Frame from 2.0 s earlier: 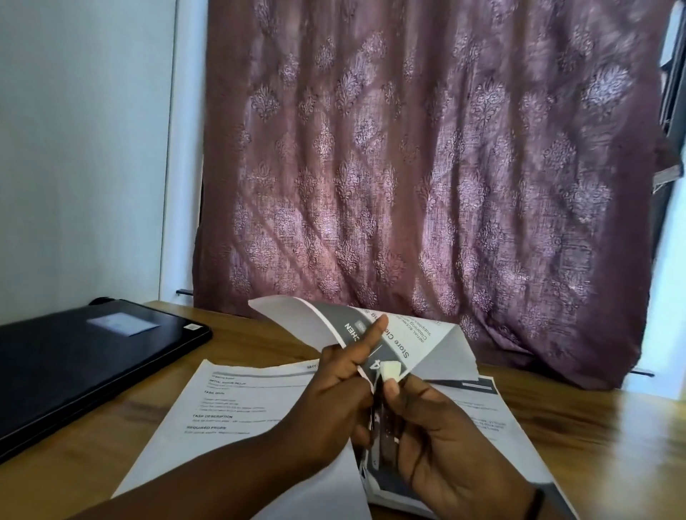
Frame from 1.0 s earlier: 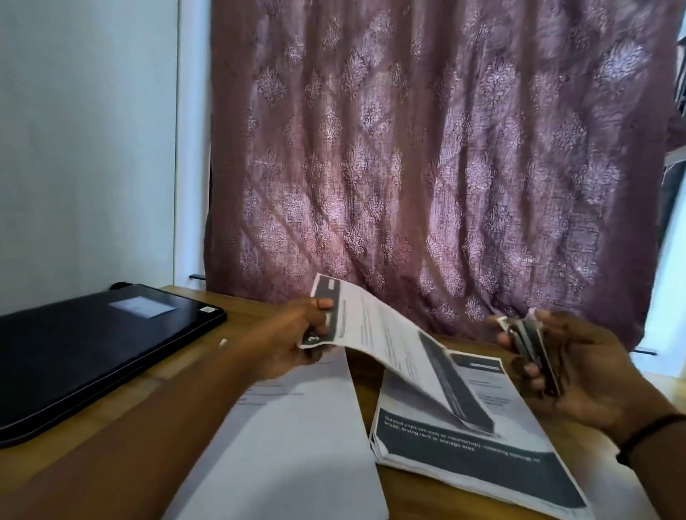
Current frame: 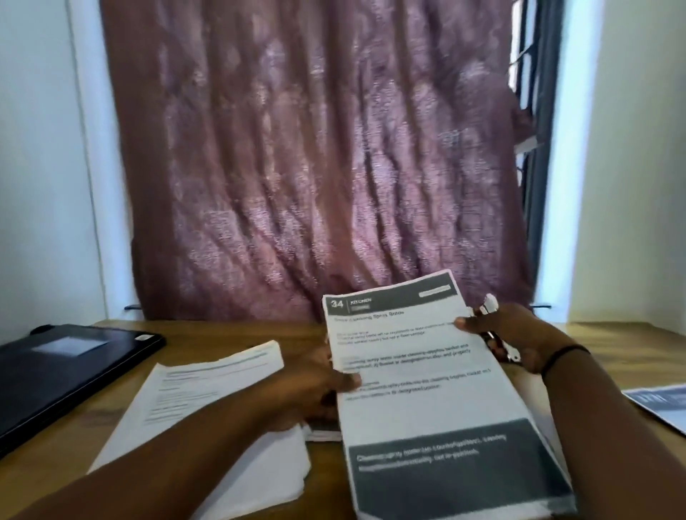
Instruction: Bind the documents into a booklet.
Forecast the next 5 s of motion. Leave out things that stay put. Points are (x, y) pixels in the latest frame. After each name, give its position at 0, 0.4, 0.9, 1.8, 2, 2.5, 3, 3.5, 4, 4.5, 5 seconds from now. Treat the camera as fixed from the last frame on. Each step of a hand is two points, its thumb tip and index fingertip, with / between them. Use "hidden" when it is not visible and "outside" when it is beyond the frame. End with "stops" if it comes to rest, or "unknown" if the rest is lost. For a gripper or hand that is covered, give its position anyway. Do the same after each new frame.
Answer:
white and metal stapler: (495, 327) (549, 311) (603, 315) outside outside outside outside (404, 279) (372, 315) (379, 356) (357, 338)
printed document set numbered 34: (429, 397) (522, 403) (591, 425) (494, 378) stops
printed document set numbered 3791/3104: (665, 405) (665, 405) (665, 405) outside outside outside (658, 341) (394, 375) (296, 277) (288, 270) (323, 287)
left hand: (366, 381)/(373, 358) (474, 368)/(462, 337) (508, 373)/(500, 343) outside outside outside (468, 280)/(461, 253) (339, 427)/(374, 408) (298, 333)/(307, 306) (274, 325)/(282, 300) (270, 344)/(290, 322)
right hand: (457, 328)/(472, 328) (534, 318)/(546, 310) (600, 322)/(599, 322) outside outside outside (670, 277)/outside (398, 293)/(401, 287) (344, 309)/(348, 316) (350, 358)/(347, 351) (332, 357)/(336, 344)

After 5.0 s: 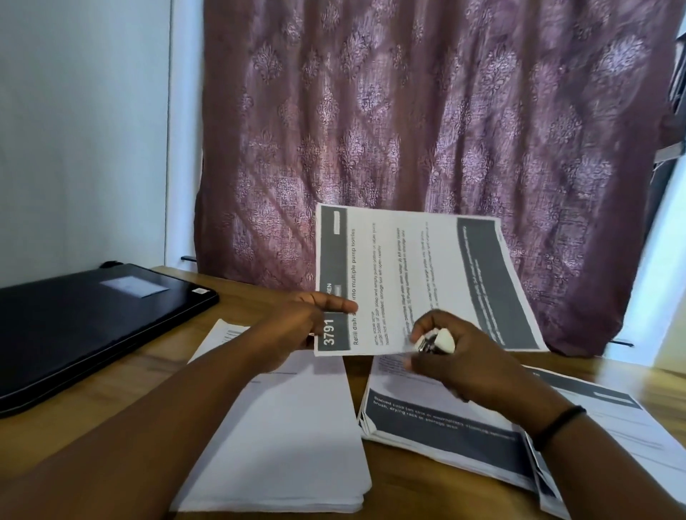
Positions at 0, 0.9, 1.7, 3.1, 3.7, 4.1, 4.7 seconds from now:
white and metal stapler: (437, 343) (500, 356) (506, 347) (514, 369) (536, 374) (499, 375) (495, 374)
printed document set numbered 3791/3104: (418, 281) (422, 418) (402, 393) (404, 385) (415, 388) (399, 392) (403, 394)
left hand: (331, 328)/(357, 309) (330, 318)/(324, 287) (337, 320)/(337, 308) (339, 300)/(344, 292) (334, 296)/(336, 289) (332, 298)/(322, 300) (347, 321)/(338, 304)
right hand: (405, 358)/(412, 344) (456, 349)/(469, 358) (458, 326)/(473, 318) (472, 351)/(489, 348) (493, 354)/(501, 345) (457, 345)/(460, 344) (459, 340)/(460, 338)

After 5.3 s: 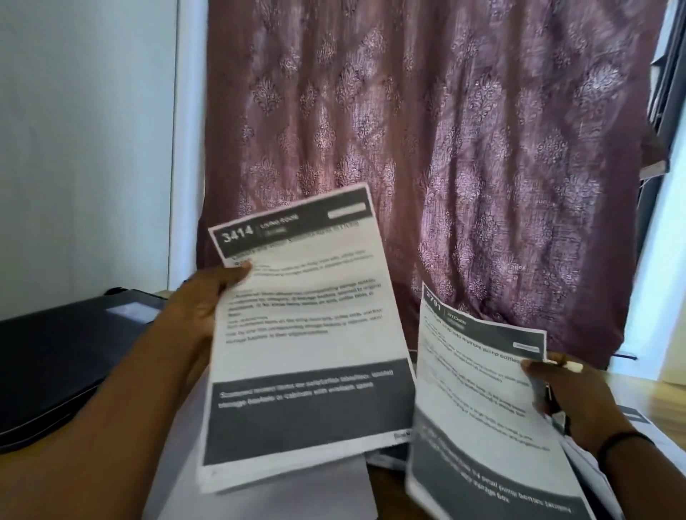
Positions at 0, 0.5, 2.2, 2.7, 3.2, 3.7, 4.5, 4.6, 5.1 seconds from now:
white and metal stapler: (557, 397) (541, 381) (498, 378) (483, 370) (502, 331) (487, 345) (460, 393) (435, 415) (540, 409)
printed document set numbered 3791/3104: (343, 354) (364, 398) (352, 407) (374, 409) (382, 323) (399, 307) (329, 288) (344, 301) (417, 317)
left hand: (272, 272)/(270, 269) (327, 321)/(337, 308) (304, 300)/(319, 287) (334, 327)/(339, 324) (318, 248)/(310, 245) (362, 294)/(360, 280) (312, 295)/(313, 291) (327, 309)/(328, 300) (303, 306)/(291, 250)
right hand: (526, 368)/(530, 374) (502, 348)/(507, 352) (461, 353)/(454, 345) (440, 337)/(436, 325) (448, 312)/(459, 308) (437, 321)/(443, 313) (415, 326)/(422, 344) (386, 359)/(395, 363) (481, 385)/(480, 372)

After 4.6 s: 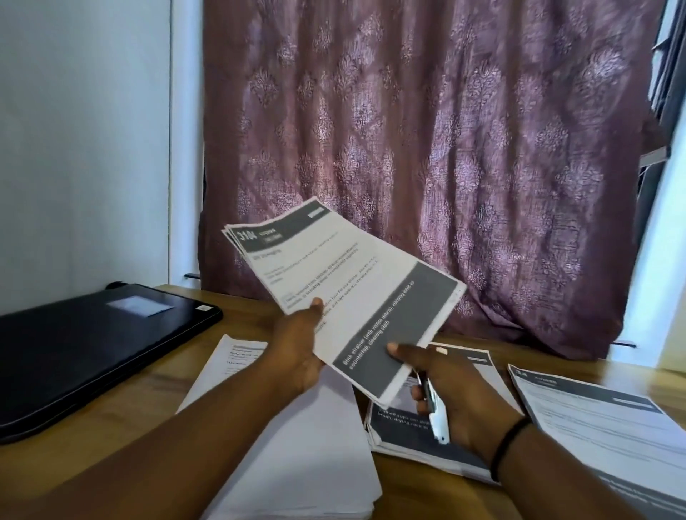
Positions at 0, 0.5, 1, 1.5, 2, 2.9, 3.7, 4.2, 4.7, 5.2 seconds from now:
white and metal stapler: (434, 402) (539, 396) (558, 390) (425, 373) (391, 361) (395, 358) (397, 368) (532, 340) (463, 351) (483, 354)
printed document set numbered 3791/3104: (343, 292) (416, 306) (420, 336) (337, 266) (339, 295) (347, 305) (350, 310) (371, 354) (380, 381) (414, 397)
left hand: (326, 300)/(327, 291) (303, 297)/(290, 242) (339, 372)/(371, 360) (356, 317)/(352, 283) (370, 309)/(357, 265) (384, 330)/(380, 279) (375, 333)/(377, 286) (293, 333)/(326, 318) (293, 301)/(302, 297) (328, 322)/(305, 291)
right hand: (385, 348)/(395, 352) (479, 373)/(479, 360) (535, 345)/(535, 349) (407, 348)/(398, 349) (392, 332)/(367, 323) (396, 335)/(377, 335) (389, 343)/(375, 346) (508, 300)/(511, 310) (442, 354)/(456, 367) (456, 364)/(472, 368)

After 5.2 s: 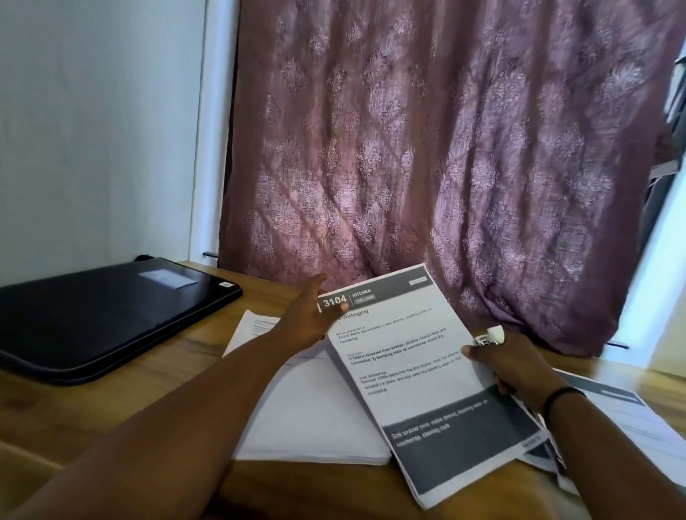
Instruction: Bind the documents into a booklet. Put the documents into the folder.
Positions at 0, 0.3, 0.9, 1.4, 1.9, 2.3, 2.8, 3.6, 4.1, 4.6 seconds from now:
white and metal stapler: (491, 339) (593, 374) outside outside outside outside outside hidden hidden hidden
printed document set numbered 3791/3104: (423, 375) (499, 411) outside outside outside stops
black zippered folder: (113, 311) (113, 311) (113, 311) (113, 311) (113, 311) (113, 311) (113, 311) (113, 311) (113, 311) (63, 308)
left hand: (349, 303)/(327, 274) (368, 330)/(355, 296) outside/(653, 470) outside outside outside outside (338, 405)/(301, 345) (122, 364)/(86, 323) (136, 345)/(175, 309)
right hand: (464, 348)/(479, 353) (558, 390)/(572, 382) outside outside outside outside outside (332, 405)/(360, 365) (156, 402)/(204, 366) (200, 374)/(222, 356)

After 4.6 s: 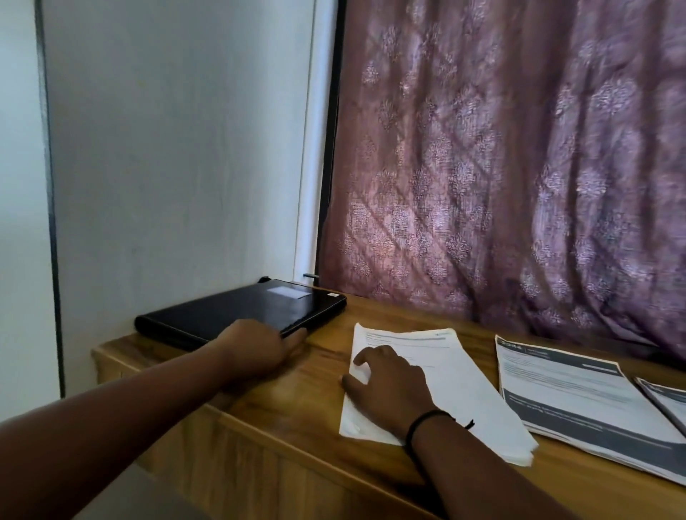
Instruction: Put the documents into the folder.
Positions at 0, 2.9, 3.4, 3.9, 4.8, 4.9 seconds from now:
plain white printed paper stack: (434, 386) (434, 386) (434, 386) (434, 386) (338, 360) (335, 350)
black zippered folder: (244, 315) (585, 504) (530, 430) (505, 398) (498, 385) (498, 387)
right hand: (341, 372)/(352, 359) outside unknown

